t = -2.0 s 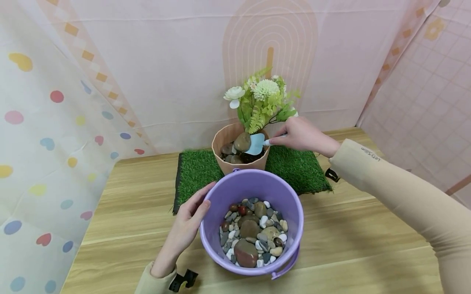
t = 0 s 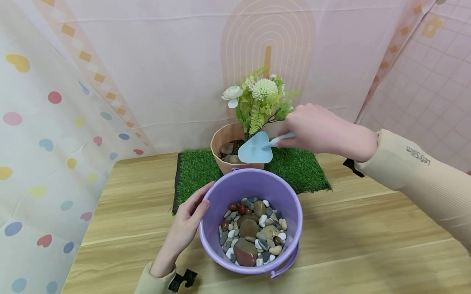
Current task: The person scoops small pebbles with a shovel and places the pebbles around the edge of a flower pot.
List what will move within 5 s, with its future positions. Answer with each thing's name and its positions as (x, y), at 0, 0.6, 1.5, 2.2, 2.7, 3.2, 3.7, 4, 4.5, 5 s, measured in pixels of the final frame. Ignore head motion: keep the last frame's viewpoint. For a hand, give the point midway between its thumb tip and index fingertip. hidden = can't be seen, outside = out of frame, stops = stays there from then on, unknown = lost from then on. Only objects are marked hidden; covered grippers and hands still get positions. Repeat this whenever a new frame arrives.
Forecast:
light blue plastic shovel: hidden (264, 179) (250, 196) (241, 202) (238, 210) (241, 217) (241, 218) (243, 217) stops

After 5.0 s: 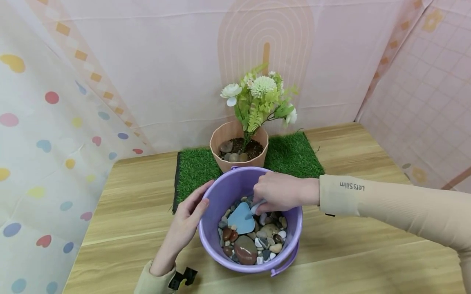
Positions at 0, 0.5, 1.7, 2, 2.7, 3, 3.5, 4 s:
light blue plastic shovel: (245, 216) (246, 218) (247, 222) (245, 220) (250, 202) (252, 183) (255, 153) (252, 141)
scoop of red-brown and tan pebbles: hidden hidden (230, 236) (228, 233) (230, 212) (231, 191) (234, 156) (234, 142)
right hand: (248, 212) (250, 213) (249, 217) (249, 212) (256, 193) (258, 177) (260, 151) (256, 141)

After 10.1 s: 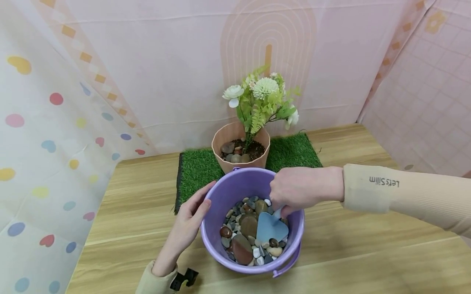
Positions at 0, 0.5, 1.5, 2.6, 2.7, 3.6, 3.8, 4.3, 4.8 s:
light blue plastic shovel: (273, 225) (272, 231) (265, 232) (270, 193) (270, 187) (269, 145) (262, 145) (255, 141) (253, 146)
scoop of brown, tan and gray pebbles: hidden (266, 247) (253, 250) (251, 202) (253, 196) (253, 146) (247, 146) (239, 140) (238, 145)
right hand: (273, 214) (274, 218) (264, 217) (275, 183) (277, 178) (275, 143) (268, 143) (258, 144) (253, 145)

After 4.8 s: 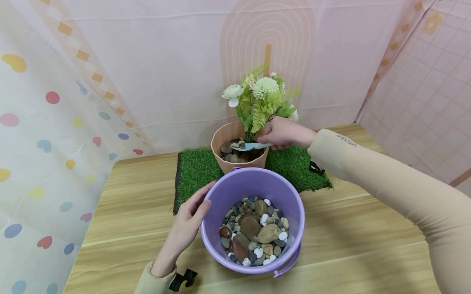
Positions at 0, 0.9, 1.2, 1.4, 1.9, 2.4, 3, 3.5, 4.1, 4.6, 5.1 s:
light blue plastic shovel: (253, 146) (258, 149) (261, 149) (266, 154) (268, 179) (266, 197) (258, 193) (245, 190) (244, 194) (253, 195) (255, 198)
right hand: (253, 145) (261, 145) (268, 147) (274, 151) (277, 174) (271, 192) (268, 188) (252, 197) (250, 198) (257, 190) (256, 194)

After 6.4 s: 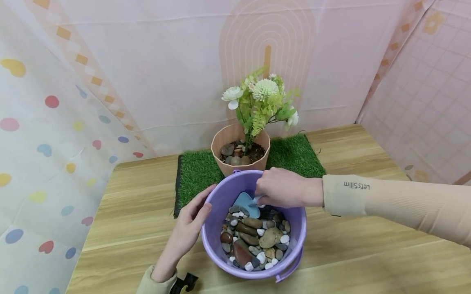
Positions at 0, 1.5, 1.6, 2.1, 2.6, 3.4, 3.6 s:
light blue plastic shovel: (249, 204) (250, 210) (252, 207) (264, 190) (273, 165) (278, 143) (278, 141)
scoop of white and gray pebbles: (238, 215) (234, 218) (236, 216) (247, 195) (258, 167) (264, 146) (264, 144)
right hand: (249, 204) (256, 202) (259, 200) (274, 184) (282, 161) (281, 140) (281, 138)

